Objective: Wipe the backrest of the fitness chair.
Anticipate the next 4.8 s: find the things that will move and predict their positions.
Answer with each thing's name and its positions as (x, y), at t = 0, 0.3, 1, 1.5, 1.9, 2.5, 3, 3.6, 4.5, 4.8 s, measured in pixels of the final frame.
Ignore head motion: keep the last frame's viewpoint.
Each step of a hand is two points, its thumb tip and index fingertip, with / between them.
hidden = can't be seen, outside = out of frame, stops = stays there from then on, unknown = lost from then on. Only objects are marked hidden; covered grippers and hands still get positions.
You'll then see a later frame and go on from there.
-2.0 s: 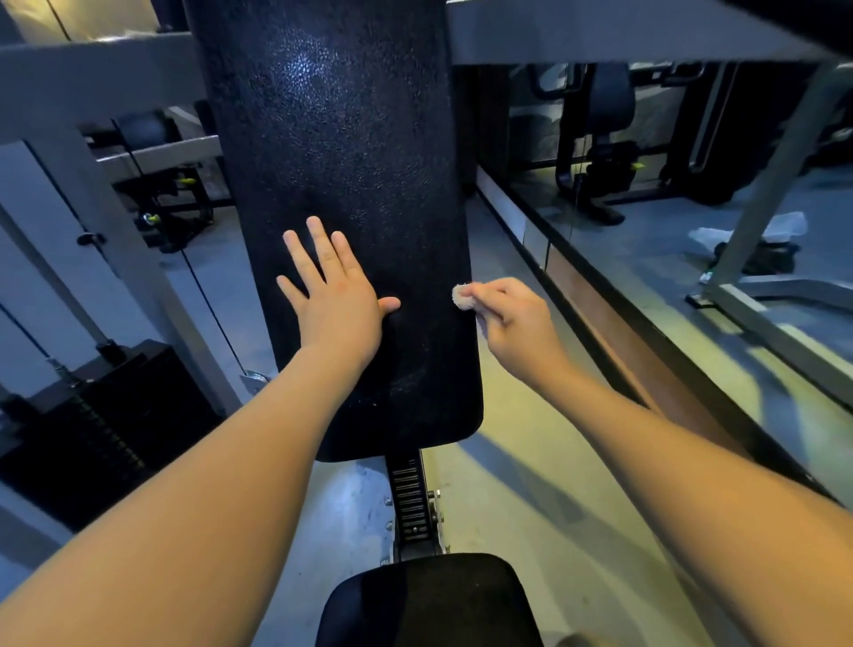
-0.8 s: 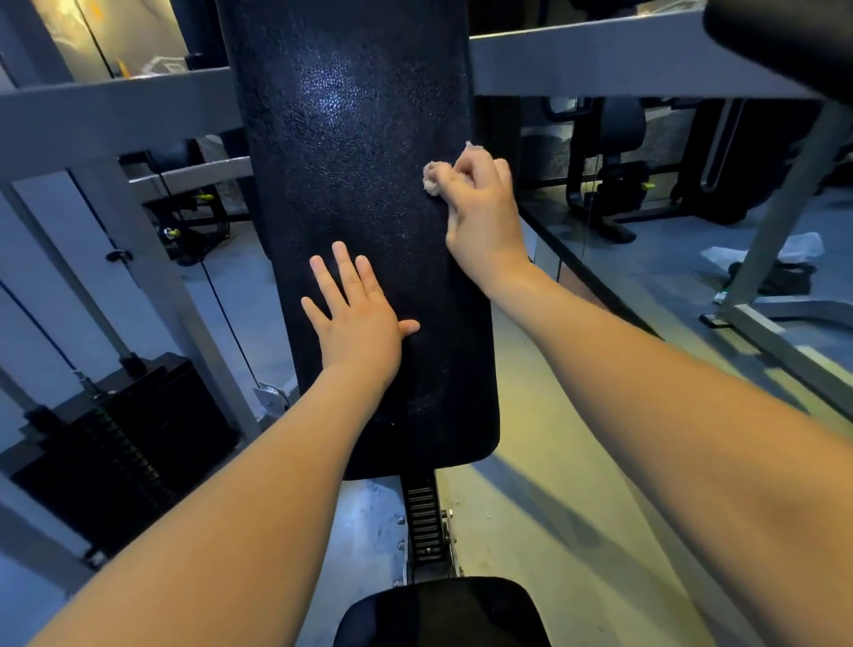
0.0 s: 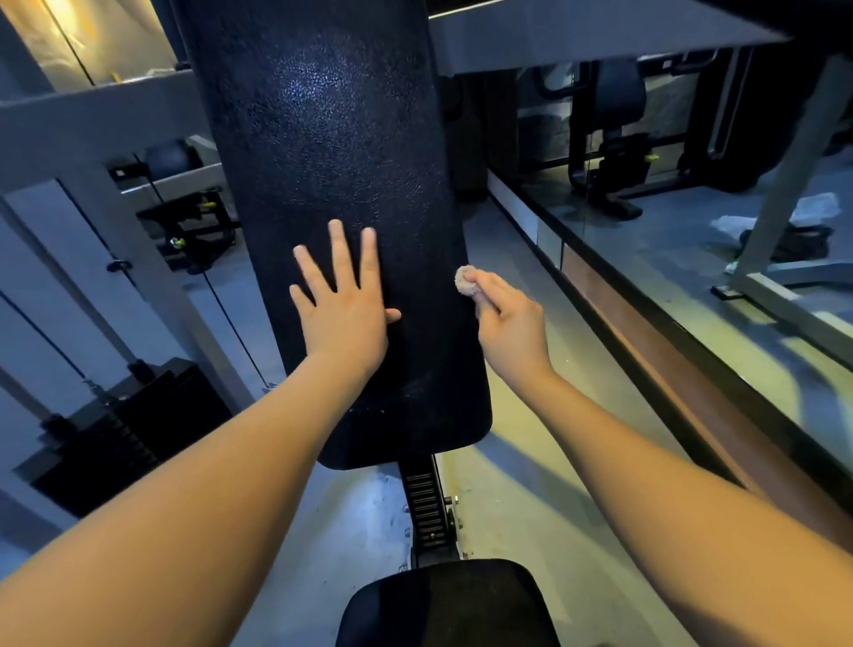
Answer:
crumpled white wipe: (465, 280) (464, 218) (486, 364) (492, 367) (496, 369) (486, 308) (488, 358) (487, 378) (446, 301) (439, 384)
left hand: (398, 307)/(354, 233) (394, 306)/(373, 236) stops
right hand: (477, 292)/(458, 279) (481, 223)/(458, 226) (484, 348)/(463, 349) (493, 374)/(494, 395) (499, 375)/(481, 358) (489, 306)/(478, 312) (497, 354)/(483, 362) (486, 379)/(486, 377) (443, 314)/(447, 295) (451, 410)/(437, 394)

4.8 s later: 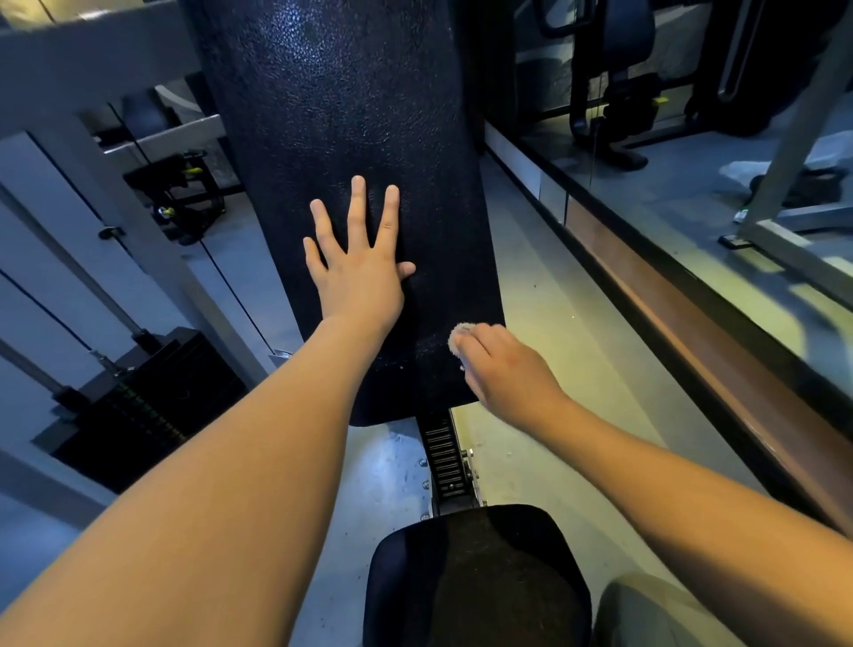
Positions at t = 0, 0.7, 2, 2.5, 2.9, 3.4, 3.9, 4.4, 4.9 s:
crumpled white wipe: (460, 336) (455, 272) (438, 330) (411, 255) (411, 404) (410, 361) (418, 304) (411, 334) (387, 314)
left hand: (406, 258)/(386, 186) (407, 259)/(385, 187) (353, 311)/(319, 255) (353, 389)/(294, 301) (351, 388)/(297, 302) stops
right hand: (472, 362)/(458, 347) (473, 307)/(454, 286) (459, 363)/(434, 335) (424, 266)/(414, 236) (444, 416)/(414, 403) (435, 363)/(418, 359) (440, 319)/(422, 297) (438, 346)/(416, 323) (409, 325)/(393, 315)

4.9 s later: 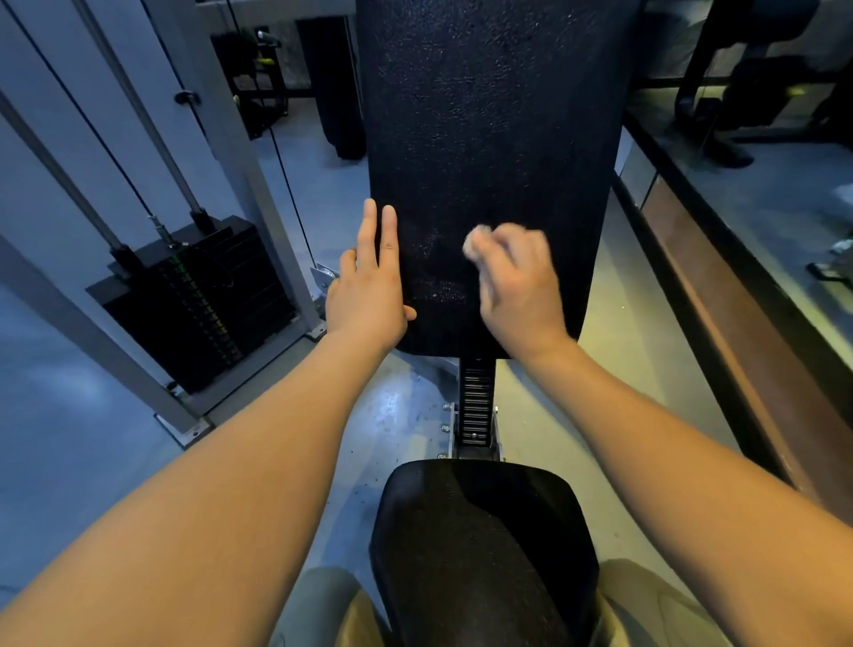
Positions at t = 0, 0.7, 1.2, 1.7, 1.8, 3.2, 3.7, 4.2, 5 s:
crumpled white wipe: (473, 244) (458, 256) (444, 226) (428, 246) (425, 314) (397, 260) (380, 190) (365, 225) hidden
left hand: (406, 311)/(383, 207) (405, 309)/(381, 206) (403, 308)/(380, 205) (404, 310)/(380, 207) (406, 310)/(380, 207) (400, 334)/(383, 353) (397, 330)/(377, 352) (396, 329)/(377, 351) (343, 363)/(342, 396)
right hand: (493, 262)/(480, 247) (482, 259)/(464, 256) (470, 224)/(453, 216) (451, 256)/(435, 247) (439, 319)/(427, 311) (425, 257)/(406, 256) (403, 183)/(392, 181) (392, 227)/(379, 214) (418, 363)/(395, 350)

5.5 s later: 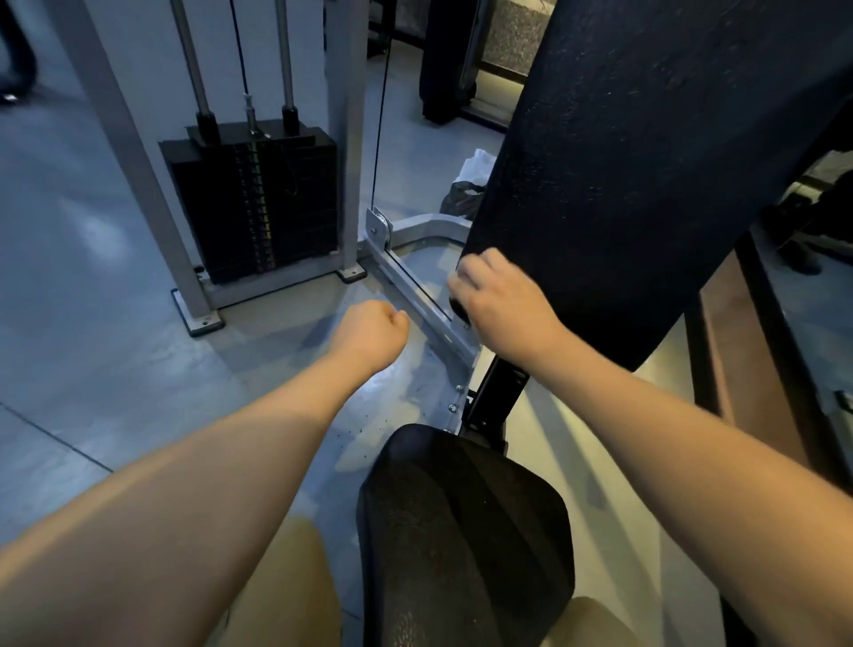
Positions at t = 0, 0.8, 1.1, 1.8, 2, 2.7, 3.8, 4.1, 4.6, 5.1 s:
crumpled white wipe: hidden (483, 194) (507, 216) (563, 267) (571, 251) (632, 160) (649, 114) (550, 270) (620, 136) (520, 388)
left hand: (394, 313)/(382, 334) (405, 274)/(394, 302) (416, 280)/(404, 306) (519, 252)/(538, 171) (511, 277)/(550, 160) (517, 273)/(552, 155) (516, 271)/(548, 154) (510, 274)/(548, 159) (495, 292)/(510, 206) (489, 293)/(507, 213)
right hand: (480, 294)/(468, 283) (510, 222)/(491, 198) (481, 326)/(464, 308) (547, 290)/(573, 276) (589, 269)/(591, 258) (639, 185)/(634, 161) (663, 136)/(662, 120) (563, 293)/(552, 266) (634, 160)/(641, 146) (539, 411)/(533, 394)

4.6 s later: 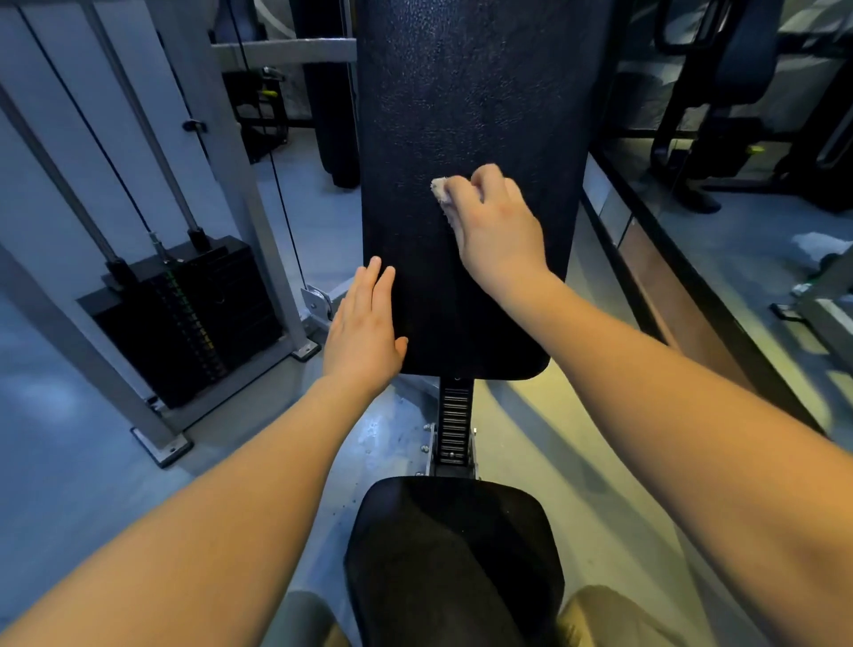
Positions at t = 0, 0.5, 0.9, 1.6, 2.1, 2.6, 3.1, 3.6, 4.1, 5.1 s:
crumpled white wipe: (441, 191) (460, 412) (491, 267) (511, 289) (567, 283) (543, 379) (470, 398) (483, 394) (423, 382) (364, 330)
left hand: (400, 340)/(383, 267) (395, 343)/(383, 273) (433, 342)/(426, 264) (462, 334)/(467, 250) (460, 338)/(464, 253) (460, 339)/(465, 254) (445, 363)/(437, 344) (485, 396)/(497, 389) (424, 383)/(423, 371) (357, 344)/(364, 347)
right hand: (458, 205)/(460, 192) (484, 427)/(471, 413) (501, 268)/(499, 257) (524, 291)/(527, 276) (591, 264)/(580, 259) (562, 360)/(545, 365) (483, 402)/(467, 388) (545, 375)/(553, 374) (529, 349)/(549, 335) (482, 287)/(572, 285)

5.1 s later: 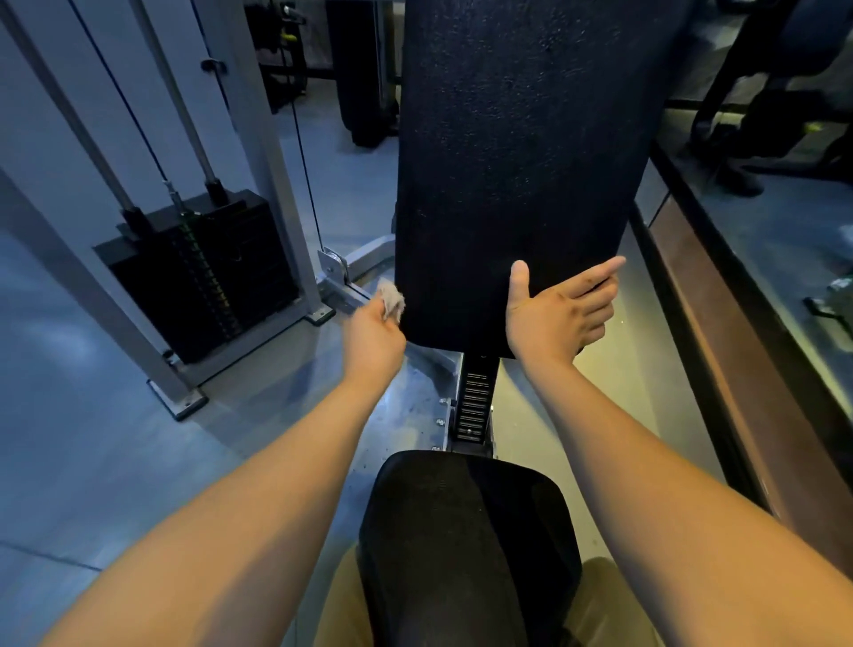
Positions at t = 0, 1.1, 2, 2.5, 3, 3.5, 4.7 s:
crumpled white wipe: (391, 300) (424, 286) (478, 289) (504, 287) (501, 288) (532, 242) (495, 227)
left hand: (382, 314)/(390, 318) (401, 325)/(433, 296) (453, 341)/(491, 294) (481, 333)/(518, 293) (465, 300)/(490, 289) (513, 269)/(508, 220) (400, 289)/(421, 194)
right hand: (523, 262)/(622, 266) (524, 267)/(620, 266) (552, 291)/(620, 265) (553, 293)/(623, 264) (574, 304)/(603, 271) (534, 250)/(535, 224) (512, 262)/(498, 227)

